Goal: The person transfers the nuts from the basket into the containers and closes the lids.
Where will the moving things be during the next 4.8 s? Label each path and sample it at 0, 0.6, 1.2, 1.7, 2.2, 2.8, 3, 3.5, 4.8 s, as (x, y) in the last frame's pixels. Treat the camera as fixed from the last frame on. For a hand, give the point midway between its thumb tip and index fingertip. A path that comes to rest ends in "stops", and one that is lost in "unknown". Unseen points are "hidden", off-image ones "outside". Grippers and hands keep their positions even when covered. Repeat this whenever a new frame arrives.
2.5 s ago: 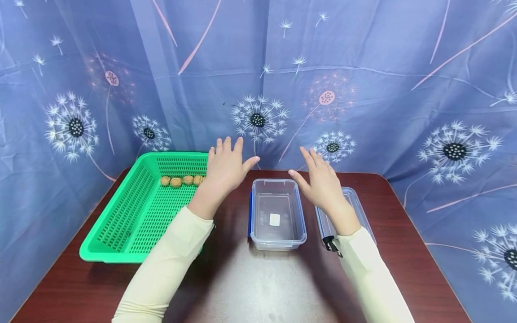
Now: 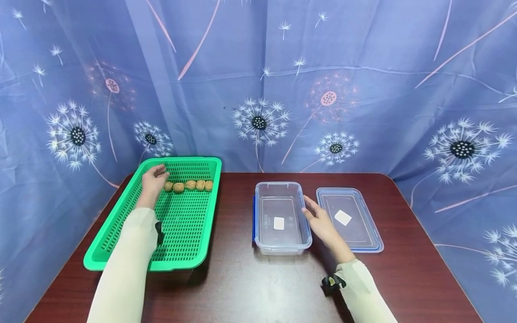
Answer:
brown walnut: (168, 187) (168, 187) (168, 184) (168, 181) (168, 173) (179, 158) (186, 153) (207, 138) (287, 202)
left hand: (167, 168) (167, 181) (169, 184) (169, 179) (170, 169) (179, 155) (185, 151) (208, 137) (289, 201)

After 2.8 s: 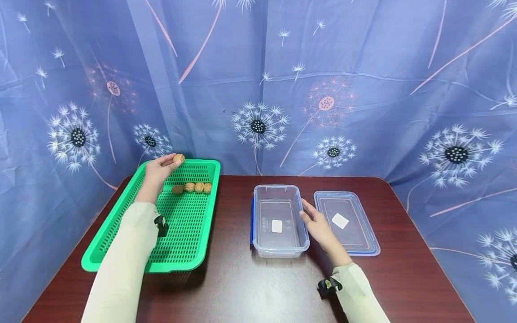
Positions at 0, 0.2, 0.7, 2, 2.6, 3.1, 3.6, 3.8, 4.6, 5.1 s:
brown walnut: (179, 160) (185, 155) (207, 140) (285, 204) (294, 229) (295, 235) (296, 245) stops
left hand: (179, 157) (185, 153) (207, 139) (287, 203) (297, 229) (299, 236) (297, 229) (294, 220) (261, 159) (215, 143)

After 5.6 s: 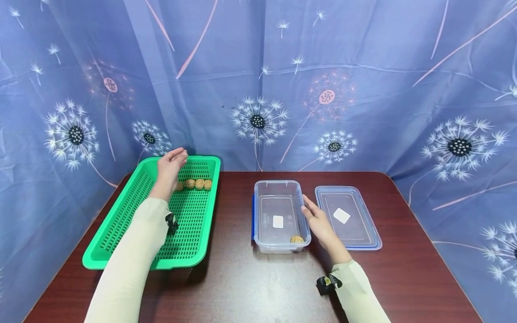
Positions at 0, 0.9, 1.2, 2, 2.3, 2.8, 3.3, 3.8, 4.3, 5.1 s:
brown walnut: (179, 187) (179, 187) (179, 187) (179, 186) (179, 186) (178, 181) (182, 171) (188, 159) (208, 145) (254, 140)
left hand: (187, 151) (169, 170) (172, 178) (179, 183) (178, 183) (177, 180) (181, 170) (187, 157) (206, 144) (254, 138)

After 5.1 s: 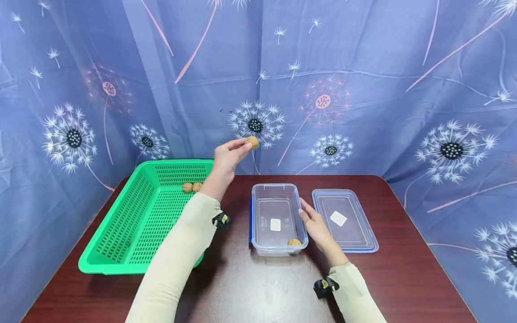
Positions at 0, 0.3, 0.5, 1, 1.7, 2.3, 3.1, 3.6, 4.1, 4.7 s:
brown walnut: (252, 143) (268, 153) (274, 165) (284, 189) (289, 213) (292, 227) (293, 234) stops
left hand: (252, 141) (267, 153) (274, 164) (285, 188) (290, 213) (294, 226) (294, 230) (287, 202) (236, 157) (193, 166)

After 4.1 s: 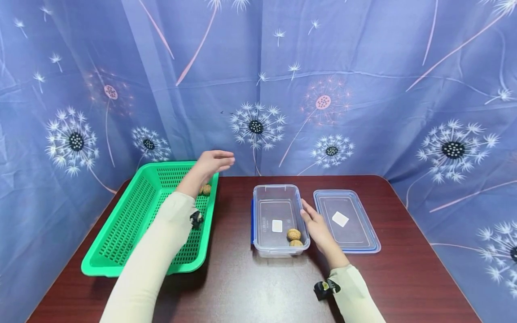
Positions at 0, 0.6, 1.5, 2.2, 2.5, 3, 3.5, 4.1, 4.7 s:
brown walnut: (189, 189) (189, 189) (189, 189) (189, 190) (188, 191) (186, 185) (186, 178) (198, 158) (230, 146)
left hand: (237, 158) (194, 168) (188, 184) (190, 190) (189, 190) (186, 183) (185, 176) (198, 157) (230, 146)

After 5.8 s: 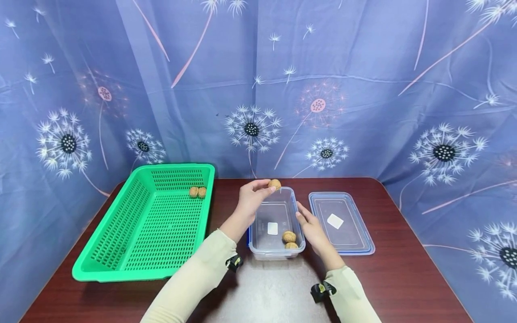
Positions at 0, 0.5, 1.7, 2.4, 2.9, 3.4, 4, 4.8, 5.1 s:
brown walnut: (275, 185) (284, 206) (289, 226) stops
left hand: (276, 185) (286, 205) (291, 226) (290, 224) (280, 192) (259, 151) (205, 145) (191, 177) (192, 185)

